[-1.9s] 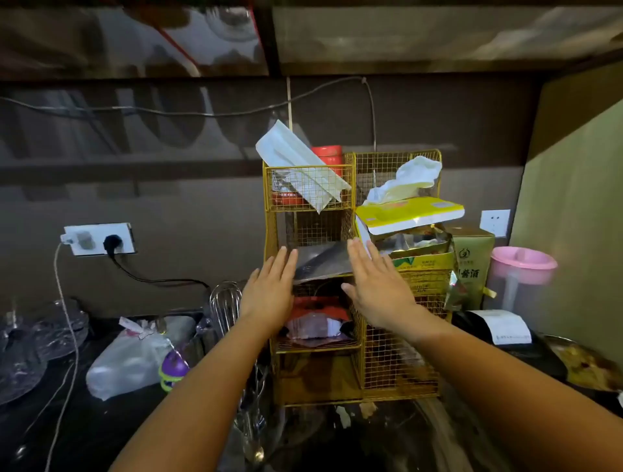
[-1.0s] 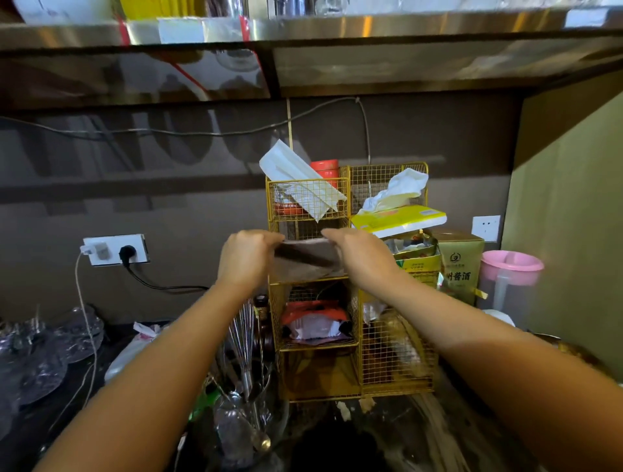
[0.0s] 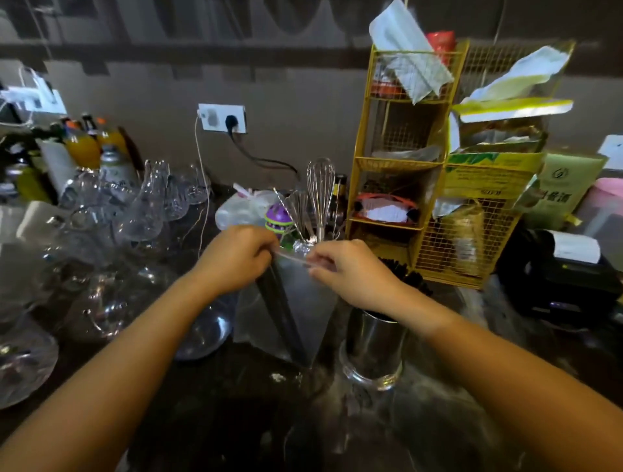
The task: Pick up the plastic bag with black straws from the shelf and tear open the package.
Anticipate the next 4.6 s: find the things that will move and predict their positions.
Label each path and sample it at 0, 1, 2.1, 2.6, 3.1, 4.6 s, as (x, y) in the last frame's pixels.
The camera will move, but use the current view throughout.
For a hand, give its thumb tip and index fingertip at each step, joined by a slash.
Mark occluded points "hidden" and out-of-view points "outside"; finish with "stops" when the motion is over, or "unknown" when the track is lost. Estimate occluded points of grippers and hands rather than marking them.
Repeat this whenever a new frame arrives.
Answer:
clear plastic zip bag: (287, 307) (310, 361) (312, 342) (312, 357) (318, 344) (346, 258)
bunch of black straws: (280, 309) (309, 376) (309, 357) (312, 352) (319, 344) (323, 260)
left hand: (266, 246)/(275, 250) (323, 309)/(328, 336) (311, 318)/(317, 338) (271, 326)/(265, 341) (276, 308)/(269, 330) (320, 253)/(332, 254)
right hand: (305, 268)/(302, 269) (296, 332)/(300, 329) (322, 323)/(330, 337) (351, 331)/(363, 351) (363, 334)/(377, 356) (356, 256)/(346, 233)

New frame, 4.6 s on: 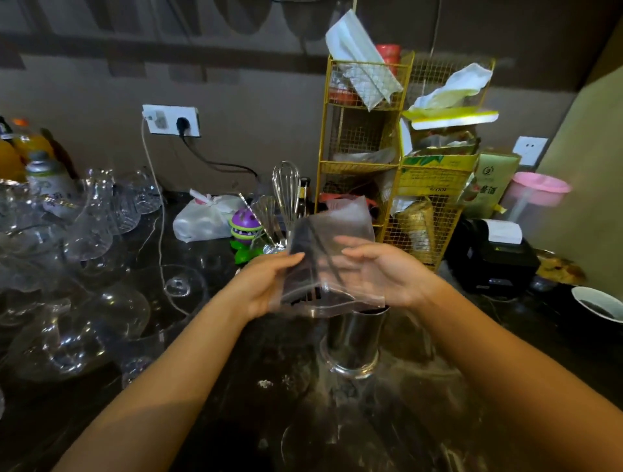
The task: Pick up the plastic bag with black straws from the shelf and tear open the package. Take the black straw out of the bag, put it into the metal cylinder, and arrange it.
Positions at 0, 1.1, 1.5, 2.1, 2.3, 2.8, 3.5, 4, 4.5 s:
clear plastic zip bag: (329, 261) (388, 200) (392, 185) (344, 102) (293, 142) (268, 313) (274, 367) (282, 358) (282, 358)
bunch of black straws: (310, 265) (364, 220) (369, 232) (355, 244) (355, 244) (355, 244) (355, 244) (355, 244) (358, 238)
left hand: (304, 258)/(316, 258) (364, 214)/(371, 198) (356, 184)/(369, 180) (303, 107)/(315, 106) (258, 130)/(266, 138) (240, 315)/(235, 296) (264, 371)/(256, 342) (291, 300)/(289, 275) (347, 236)/(342, 225)
right hand: (340, 258)/(326, 237) (393, 214)/(390, 205) (404, 193)/(399, 187) (359, 116)/(354, 114) (327, 147)/(322, 150) (291, 308)/(292, 314) (284, 375)/(293, 342) (279, 310)/(296, 263) (351, 215)/(363, 177)

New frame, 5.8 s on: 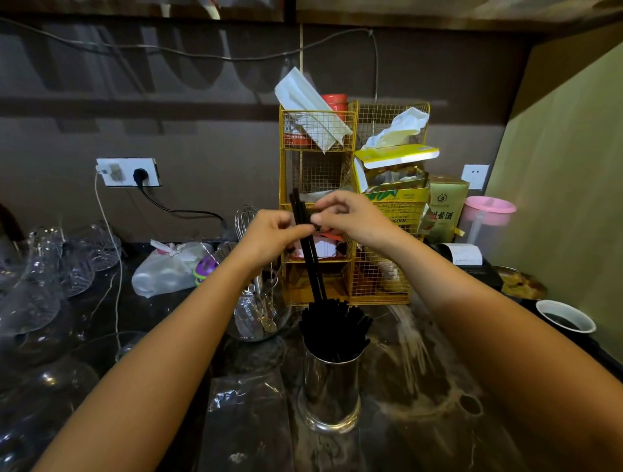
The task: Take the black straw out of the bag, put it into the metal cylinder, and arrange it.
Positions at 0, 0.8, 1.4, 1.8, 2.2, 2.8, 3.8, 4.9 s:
bunch of black straws: (309, 248) (348, 263) (338, 248) (331, 283) (332, 329) (344, 330) (358, 341) (374, 260)
left hand: (310, 228)/(304, 237) (343, 295)/(357, 275) (344, 203)/(344, 155) (342, 249)/(345, 220) (334, 297)/(341, 275) (354, 322)/(353, 301) (355, 341)/(359, 333) (388, 206)/(385, 200)
right hand: (311, 217)/(311, 210) (342, 233)/(337, 242) (325, 249)/(327, 251) (321, 288)/(323, 289) (329, 306)/(327, 311) (364, 301)/(355, 293) (351, 352)/(350, 343) (378, 215)/(378, 220)

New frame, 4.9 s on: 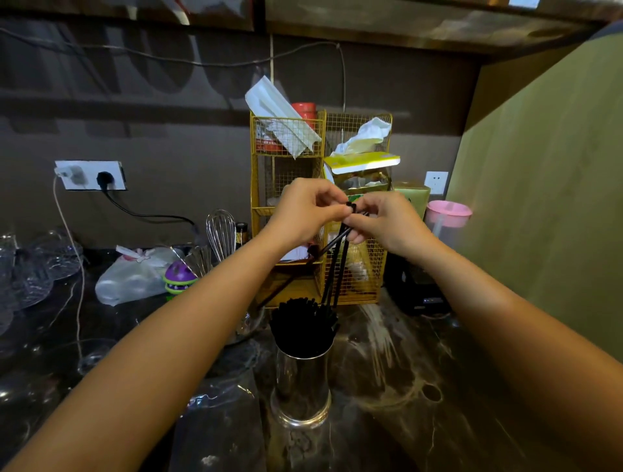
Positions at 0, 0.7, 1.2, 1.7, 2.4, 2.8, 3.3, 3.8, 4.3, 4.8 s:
bunch of black straws: (337, 258) (303, 206) (308, 223) (317, 283) (302, 324) hidden hidden hidden hidden hidden
single black straw: hidden (329, 291) (329, 291) (329, 291) (329, 291) (328, 294) (330, 299) (312, 261) (291, 240) (312, 262)
left hand: (349, 209)/(347, 203) (318, 207)/(323, 212) (321, 230)/(327, 229) (323, 310)/(329, 306) (306, 314)/(309, 305) (314, 295)/(315, 290) (343, 293)/(328, 295) (316, 223)/(308, 231) (258, 237)/(262, 239) (315, 283)/(315, 284)
right hand: (341, 217)/(341, 221) (349, 220)/(350, 218) (322, 248)/(331, 230) (309, 250)/(307, 232) (307, 322)/(303, 305) (329, 285)/(327, 273) (343, 293)/(340, 286) (337, 265)/(333, 272) (333, 231)/(330, 234) (308, 239)/(311, 212)

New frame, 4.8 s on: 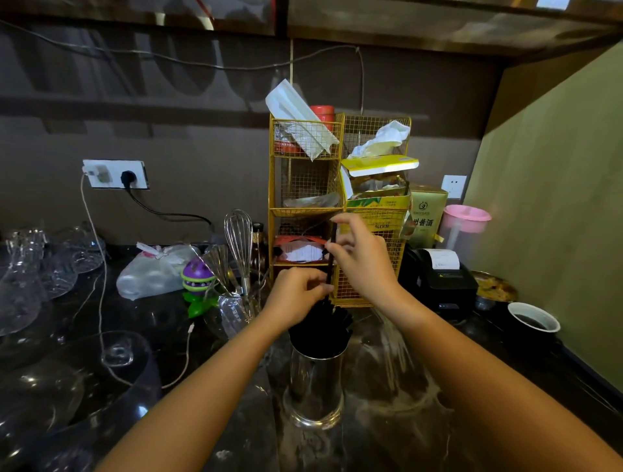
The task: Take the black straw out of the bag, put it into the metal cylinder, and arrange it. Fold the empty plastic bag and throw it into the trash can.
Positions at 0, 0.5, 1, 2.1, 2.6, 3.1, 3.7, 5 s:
clear plastic zip bag: (245, 428) (245, 428) (245, 428) (245, 428) (224, 425) (225, 430) (220, 435) (220, 435)
single black straw: (331, 263) (323, 310) hidden hidden hidden hidden hidden hidden
left hand: (332, 284)/(332, 285) (329, 308)/(327, 302) (314, 298)/(311, 278) outside/(196, 431) (195, 455)/(209, 448) (191, 432)/(194, 451) outside/(200, 449) (207, 433)/(208, 425)
right hand: (327, 240)/(331, 214) (325, 296)/(325, 291) (313, 293)/(318, 271) (286, 467)/(266, 416) (270, 453)/(259, 453) (261, 404)/(262, 418) (251, 415)/(254, 396) (237, 422)/(242, 421)

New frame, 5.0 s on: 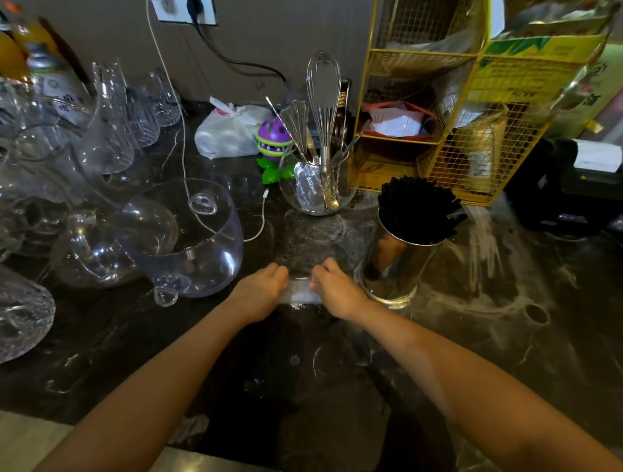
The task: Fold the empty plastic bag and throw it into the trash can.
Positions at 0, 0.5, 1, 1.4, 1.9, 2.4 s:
clear plastic zip bag: (300, 291) (301, 289) (332, 314) (471, 398) outside outside
left hand: (284, 286)/(284, 280) (289, 284)/(294, 270) (324, 308)/(323, 309) (453, 381)/(460, 374) outside outside
right hand: (311, 283)/(314, 284) (317, 282)/(323, 269) (349, 310)/(352, 307) (494, 396)/(500, 375) outside outside

